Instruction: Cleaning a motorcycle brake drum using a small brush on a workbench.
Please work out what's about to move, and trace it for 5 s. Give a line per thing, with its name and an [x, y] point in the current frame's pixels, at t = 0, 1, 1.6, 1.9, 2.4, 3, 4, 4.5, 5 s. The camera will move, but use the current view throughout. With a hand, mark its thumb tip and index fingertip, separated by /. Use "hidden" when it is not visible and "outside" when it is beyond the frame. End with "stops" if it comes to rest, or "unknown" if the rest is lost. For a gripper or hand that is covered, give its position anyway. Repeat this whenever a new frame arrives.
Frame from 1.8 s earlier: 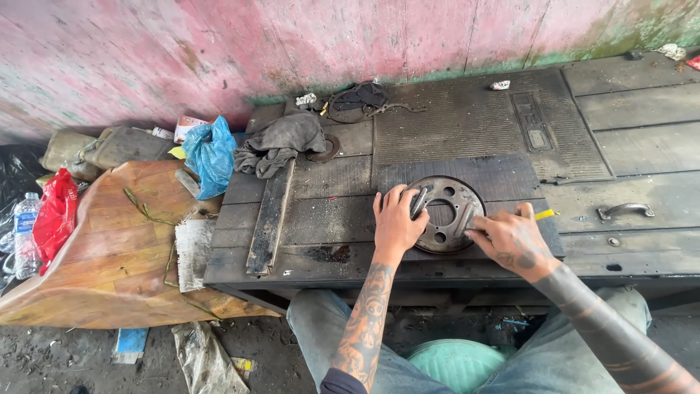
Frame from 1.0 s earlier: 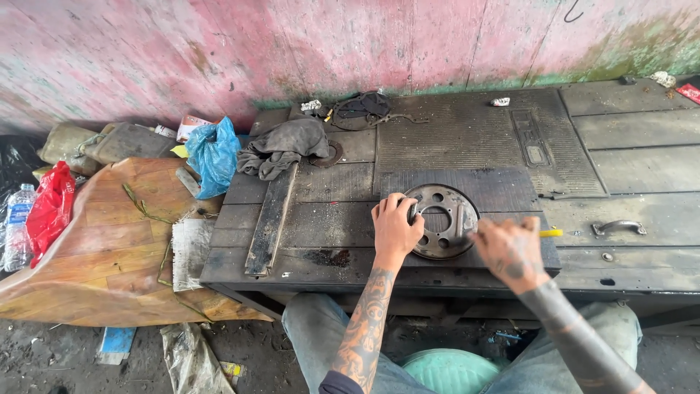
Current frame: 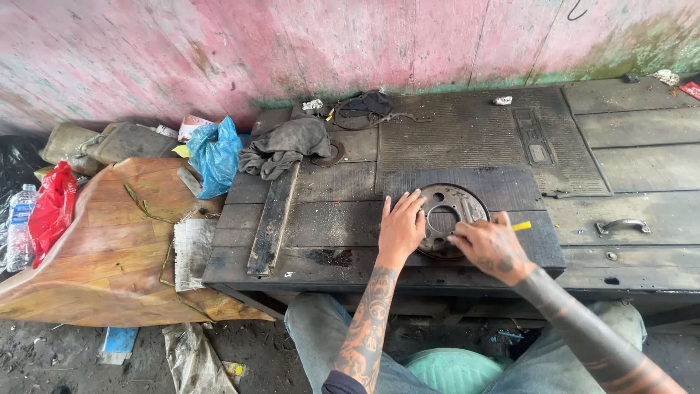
round metal brake drum plate with holes: [446, 221] [447, 222] [447, 221] [447, 222] [442, 226] [461, 217] [443, 210] [473, 218] [481, 219]
small yellow-handled brush: [486, 235] [508, 247] [512, 243] [538, 235] [544, 293] [539, 272] [496, 252] [523, 222] [564, 204]
left hand: [422, 213]/[426, 198] [419, 217]/[425, 202] [421, 217]/[425, 201] [434, 223]/[427, 202] [441, 266]/[458, 242] [448, 236]/[454, 220] [423, 218]/[435, 220] [455, 227]/[461, 215] [460, 229]/[472, 214]
right hand: [454, 241]/[463, 242] [472, 247]/[481, 250] [478, 245]/[489, 244] [544, 227]/[536, 226] [542, 298]/[538, 276] [538, 284]/[538, 251] [489, 258]/[478, 233] [505, 228]/[501, 223] [537, 211]/[539, 206]

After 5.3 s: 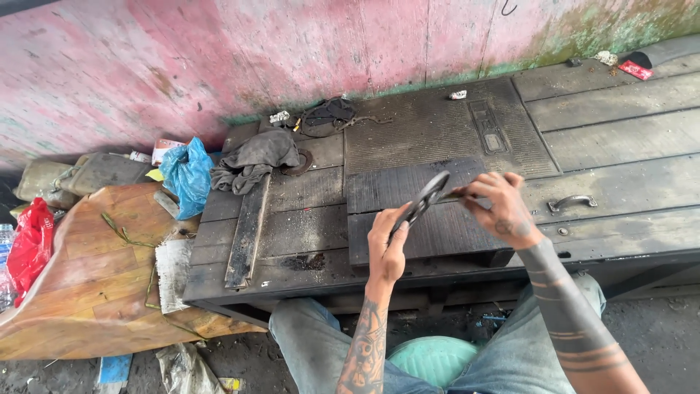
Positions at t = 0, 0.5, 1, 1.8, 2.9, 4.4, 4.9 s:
round metal brake drum plate with holes: [419, 206] [414, 206] [408, 213] [398, 216] stops
small yellow-handled brush: [481, 190] [479, 189] [459, 200] [454, 203] [445, 201] [450, 189] [453, 193]
left hand: [402, 221]/[412, 205] [390, 223]/[401, 208] [389, 236]/[398, 218] [377, 220]/[389, 212] [370, 223]/[384, 221] [374, 214]/[386, 209] [378, 217]/[388, 207]
right hand: [460, 201]/[460, 199] [459, 199]/[461, 197] [445, 210]/[447, 210] [441, 207]/[440, 203] [432, 208]/[431, 206] [427, 198]/[427, 199] [427, 207]/[426, 206]

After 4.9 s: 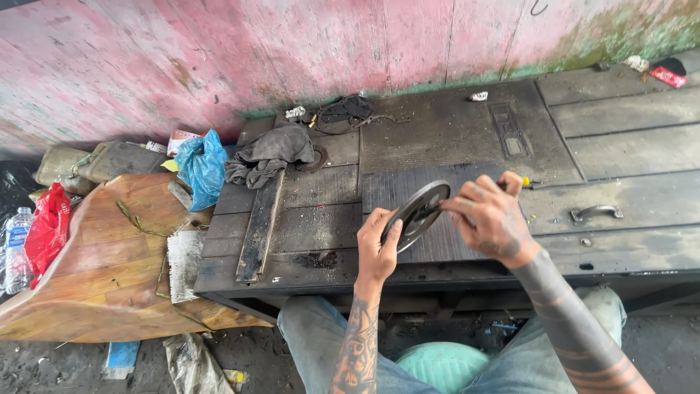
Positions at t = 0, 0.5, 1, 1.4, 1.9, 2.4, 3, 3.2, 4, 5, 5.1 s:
small yellow-handled brush: [477, 197] [475, 200] [500, 196] [471, 199] [474, 187] [480, 186] [485, 190] [475, 196] [471, 217] [477, 218] [499, 204]
left hand: [397, 219]/[408, 209] [415, 218]/[424, 206] [394, 224]/[404, 213] [389, 220]/[402, 214] [397, 215]/[409, 213] [399, 217]/[411, 213] [399, 221]/[411, 216] [400, 220]/[413, 215] [391, 222]/[403, 214] [413, 227]/[419, 219] [402, 223]/[412, 220]
right hand: [448, 210]/[448, 209] [444, 222]/[448, 224] [480, 203]/[477, 200] [453, 207]/[449, 204] [447, 199]/[445, 200] [453, 202]/[453, 203] [458, 207]/[459, 205] [449, 211]/[450, 211] [458, 220]/[454, 213] [450, 228]/[452, 226] [476, 211]/[475, 206]

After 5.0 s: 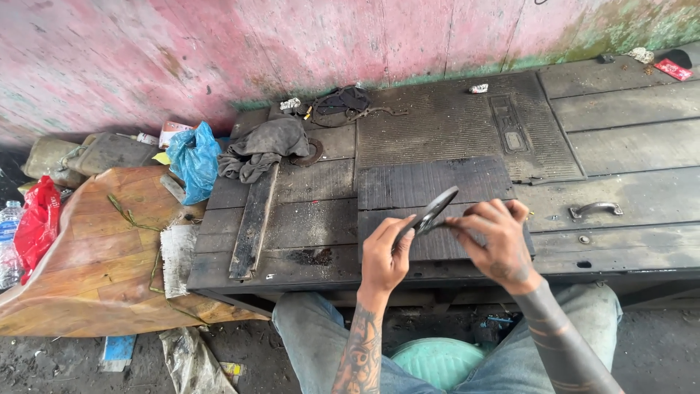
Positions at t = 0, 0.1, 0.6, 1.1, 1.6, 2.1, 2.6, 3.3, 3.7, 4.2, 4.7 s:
round metal brake drum plate with holes: [425, 216] [420, 219] [401, 211] [411, 219] [413, 219] [417, 216] [423, 214] [420, 214] [413, 211] stops
small yellow-handled brush: [477, 220] [500, 206] [495, 227] [468, 251] [462, 255] [518, 235] [494, 247] [479, 222] [476, 229] [459, 241] [482, 211]
left hand: [411, 229]/[417, 221] [400, 224]/[410, 221] [369, 203]/[373, 197] [379, 217]/[367, 208] [377, 223]/[369, 208] [424, 223]/[426, 210] [397, 249]/[412, 249] [442, 245]/[401, 205] [413, 229]/[375, 199] [391, 229]/[390, 204] [400, 225]/[392, 201]
right hand: [449, 230]/[452, 227] [476, 212]/[475, 207] [490, 235]/[486, 222] [475, 260]/[464, 242] [463, 261]/[454, 244] [513, 248]/[514, 223] [494, 265]/[492, 240] [484, 235]/[477, 216] [490, 239]/[475, 224] [464, 251]/[451, 243] [479, 216]/[466, 212]

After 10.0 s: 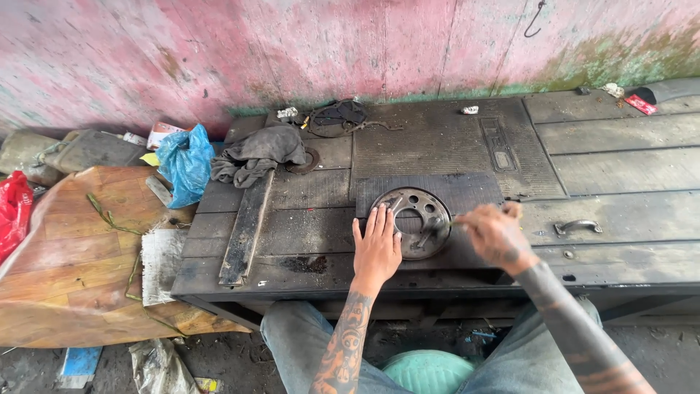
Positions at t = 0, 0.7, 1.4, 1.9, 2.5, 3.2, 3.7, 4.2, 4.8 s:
small yellow-handled brush: [472, 219] [471, 206] [468, 203] [471, 205] [461, 214] [465, 216] [466, 215] [470, 218] [468, 224]
right hand: [462, 228]/[457, 224] [454, 216]/[461, 212] [448, 209]/[458, 209] [454, 212]/[462, 211] [443, 224]/[452, 220] [446, 227]/[454, 225] [445, 227]/[453, 224] [451, 225]/[458, 224] [447, 232]/[454, 229]

